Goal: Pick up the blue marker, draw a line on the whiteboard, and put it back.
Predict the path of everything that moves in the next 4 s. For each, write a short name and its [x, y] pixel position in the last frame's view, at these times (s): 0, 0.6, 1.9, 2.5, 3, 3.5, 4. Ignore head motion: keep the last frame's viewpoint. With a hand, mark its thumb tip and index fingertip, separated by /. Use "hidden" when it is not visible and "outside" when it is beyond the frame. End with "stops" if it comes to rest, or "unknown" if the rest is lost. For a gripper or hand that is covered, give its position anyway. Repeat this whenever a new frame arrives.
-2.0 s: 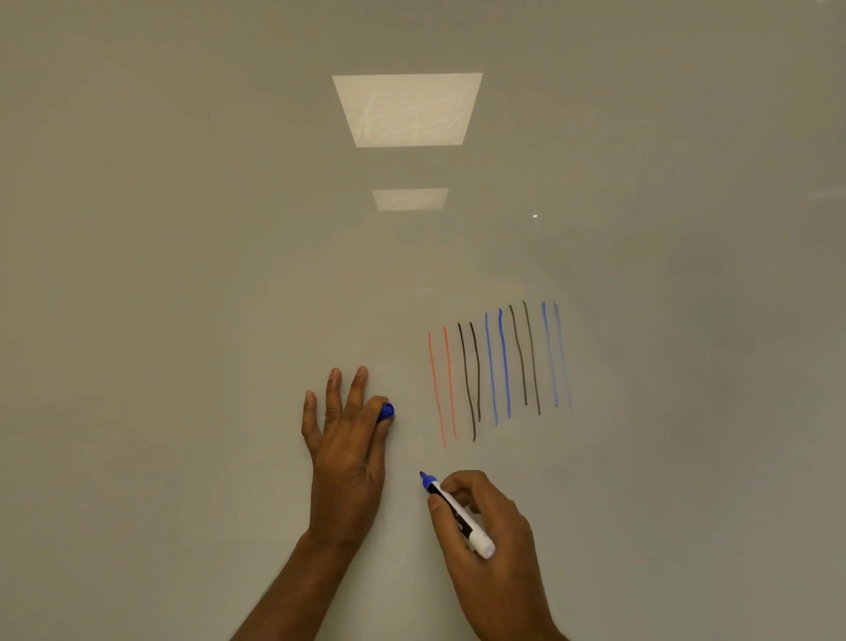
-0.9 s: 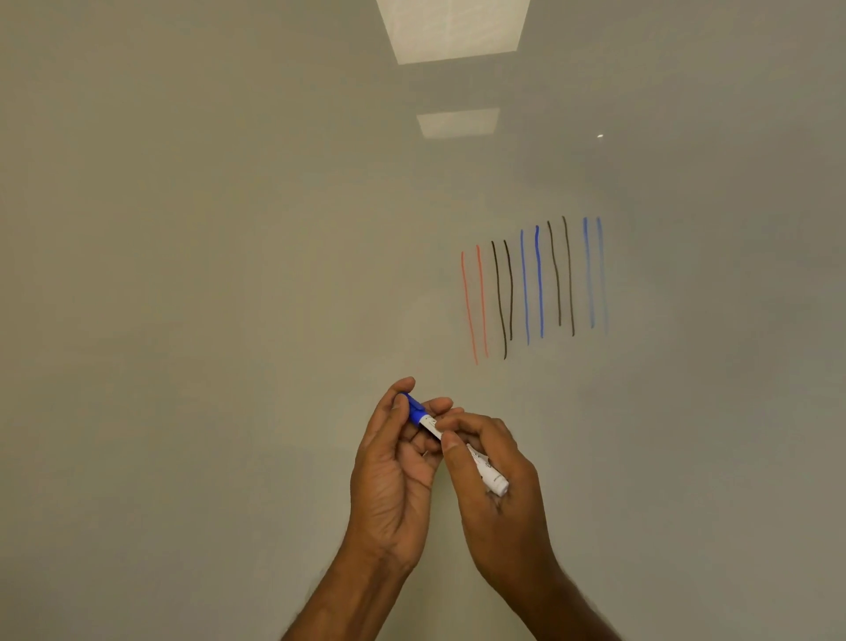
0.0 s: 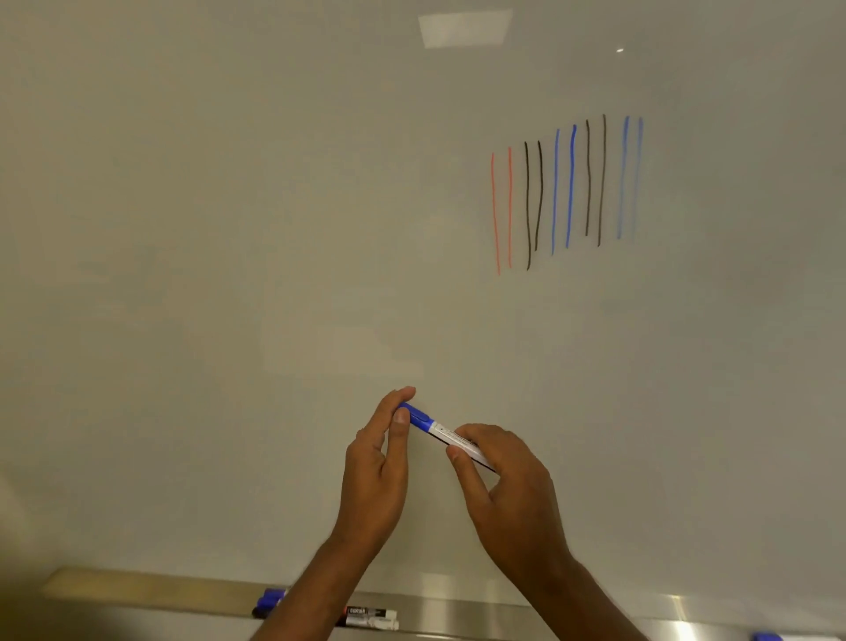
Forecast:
blue marker with grey print: [451, 439] [475, 625] outside hidden hidden hidden hidden
blue marker cap: [416, 416] [440, 610] outside hidden hidden hidden hidden
left hand: [401, 418]/[410, 392] outside/[397, 581] outside outside outside outside outside
right hand: [454, 452]/[455, 431] outside/[489, 619] outside outside outside outside outside

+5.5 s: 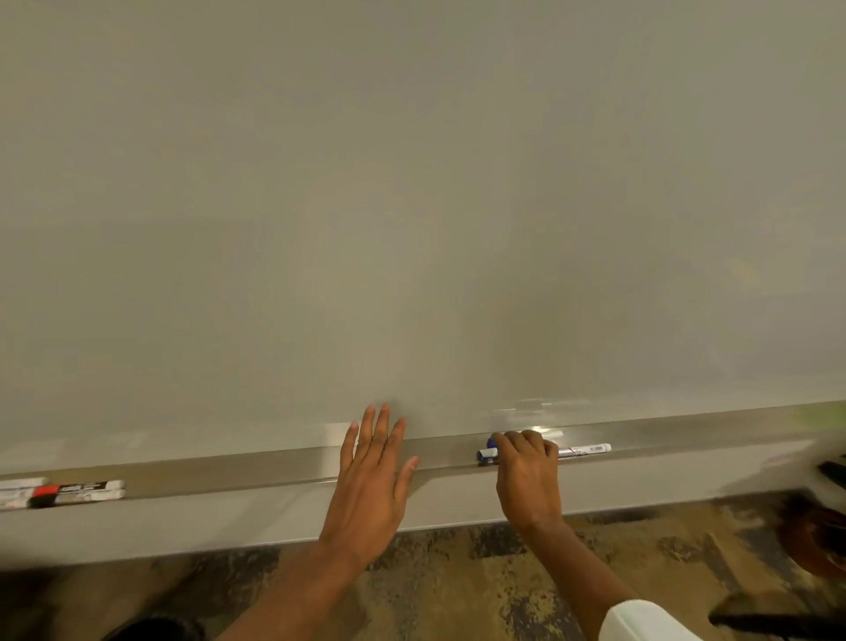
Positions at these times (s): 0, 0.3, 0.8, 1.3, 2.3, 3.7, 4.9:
blue marker with red label: [509, 453] [507, 452] [483, 442] [415, 414] [59, 395] hidden hidden
blue and white marker cap: [488, 455] [486, 453] [463, 442] [410, 387] outside outside outside
left hand: [413, 458]/[404, 418] [422, 460]/[418, 426] [416, 450]/[416, 422] [381, 394]/[385, 371] [3, 271]/[114, 287] outside outside
right hand: [503, 478]/[496, 450] [495, 462]/[488, 441] [467, 462]/[463, 442] [408, 398]/[407, 379] outside unknown

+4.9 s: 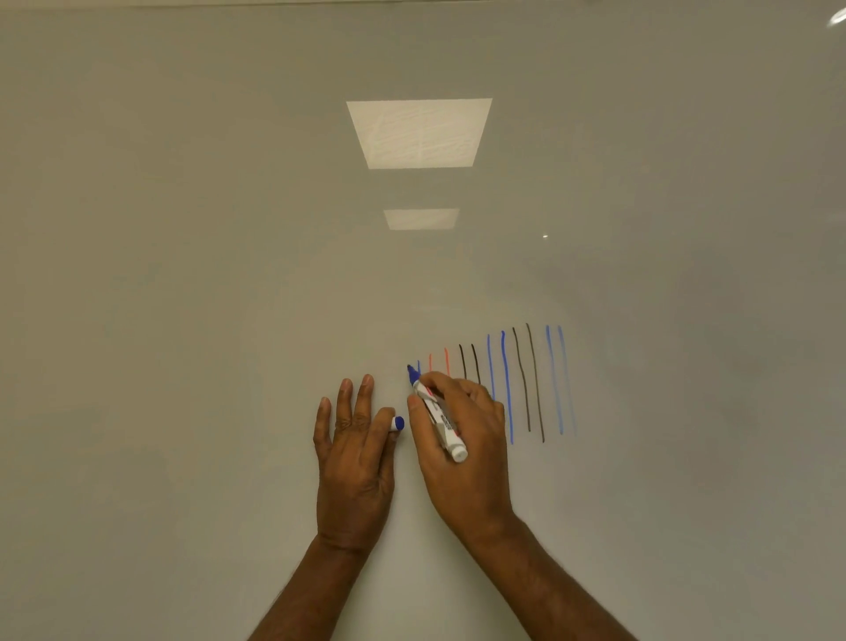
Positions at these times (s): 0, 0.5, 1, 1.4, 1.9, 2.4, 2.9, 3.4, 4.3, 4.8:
blue marker with red label: [438, 414] [448, 499] [468, 525] [441, 535] [417, 566] [445, 598] outside outside outside outside
blue and white marker cap: [397, 424] [397, 423] [392, 421] [330, 436] [374, 506] [396, 542] outside outside outside outside
left hand: [393, 425]/[390, 406] [392, 429]/[389, 406] [393, 427]/[388, 402] [329, 439]/[334, 416] [350, 505]/[376, 479] [379, 543]/[401, 517] outside outside outside outside
right hand: [423, 397]/[432, 375] [436, 492]/[442, 451] [436, 507]/[437, 502] [429, 571]/[421, 500] [396, 570]/[389, 530] [439, 606]/[427, 576] outside outside outside outside

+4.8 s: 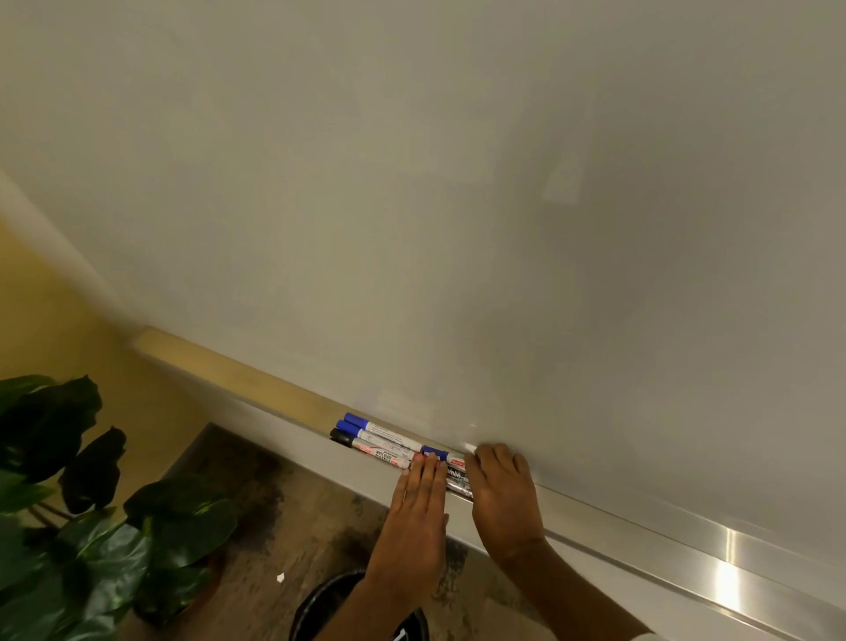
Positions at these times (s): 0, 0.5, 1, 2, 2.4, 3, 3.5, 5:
left hand: [441, 498]/[433, 462] [452, 491]/[438, 460] [519, 524]/[482, 456] outside outside outside outside unknown
right hand: [479, 511]/[479, 470] [478, 504]/[476, 468] [533, 533]/[553, 483] outside outside outside outside unknown

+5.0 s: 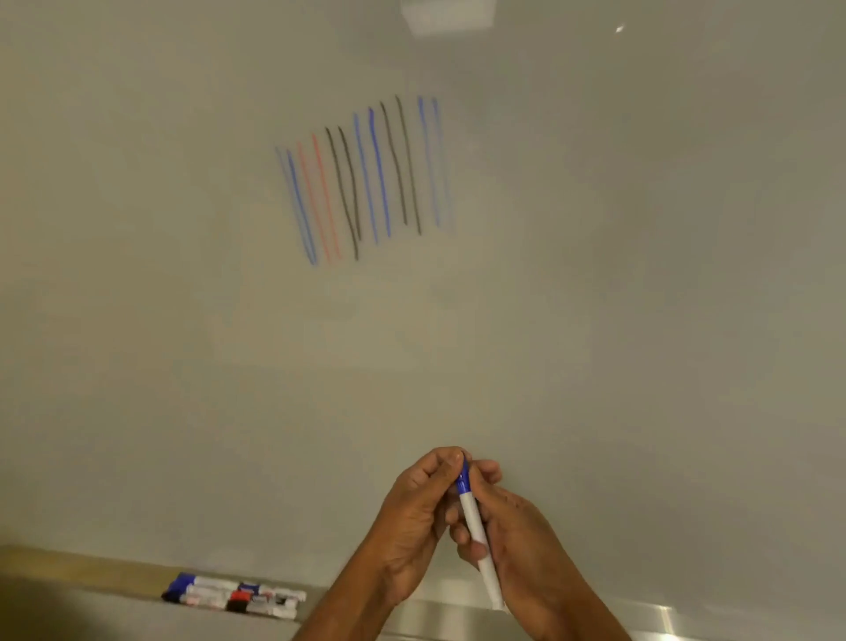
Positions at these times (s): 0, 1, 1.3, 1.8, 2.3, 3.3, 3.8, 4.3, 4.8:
blue marker with plain white barrel: [478, 534] [428, 402] [402, 323] [270, 233] [264, 197] [262, 208] [292, 308] [234, 317] [241, 341]
blue marker cap: [463, 477] [302, 285] [235, 244] [247, 223] [246, 222] [260, 226] [259, 226] [217, 272] [229, 309]
left hand: [463, 457]/[476, 471] [297, 277]/[314, 273] [237, 248]/[239, 225] [237, 222]/[223, 181] [237, 218]/[223, 179] [240, 219]/[254, 207] [243, 224]/[245, 200] [190, 267]/[212, 250] [200, 305]/[226, 287]
right hand: [467, 470]/[440, 497] [413, 365]/[401, 344] [362, 324]/[360, 295] [237, 218]/[257, 199] [226, 182]/[255, 162] [226, 198]/[263, 177] [267, 297]/[289, 289] [207, 309]/[229, 298] [217, 337]/[214, 321]

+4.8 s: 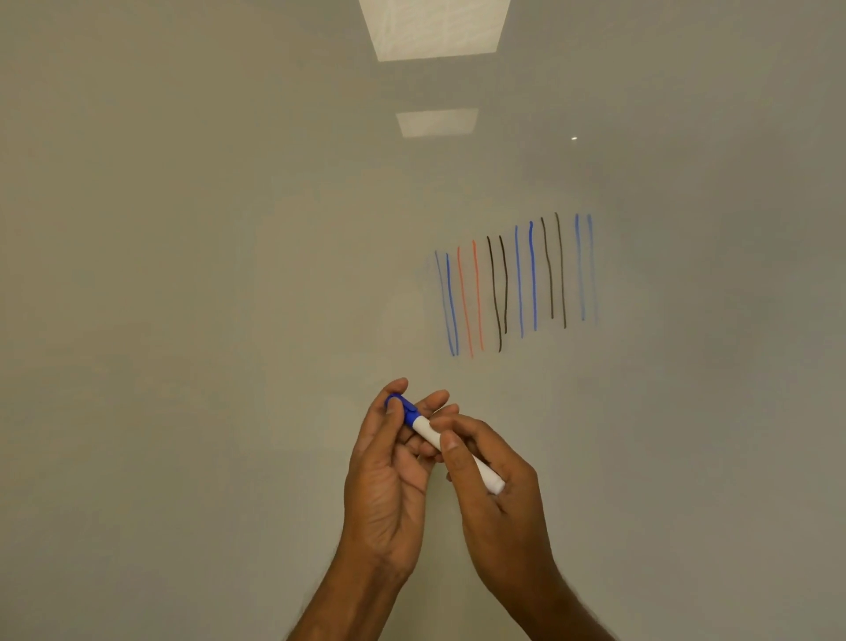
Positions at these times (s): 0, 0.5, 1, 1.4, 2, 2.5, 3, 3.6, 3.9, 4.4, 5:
blue marker with plain white barrel: [447, 444] [442, 476] [482, 555] outside outside outside outside hidden hidden hidden hidden
blue marker cap: [403, 407] [399, 440] [445, 530] outside outside outside outside hidden hidden hidden hidden
left hand: [393, 406]/[407, 385] [387, 439]/[407, 416] [433, 534]/[441, 498] outside outside outside outside outside outside outside outside
right hand: [450, 444]/[434, 425] [439, 479]/[433, 462] [483, 583]/[489, 547] outside outside outside outside outside outside outside outside

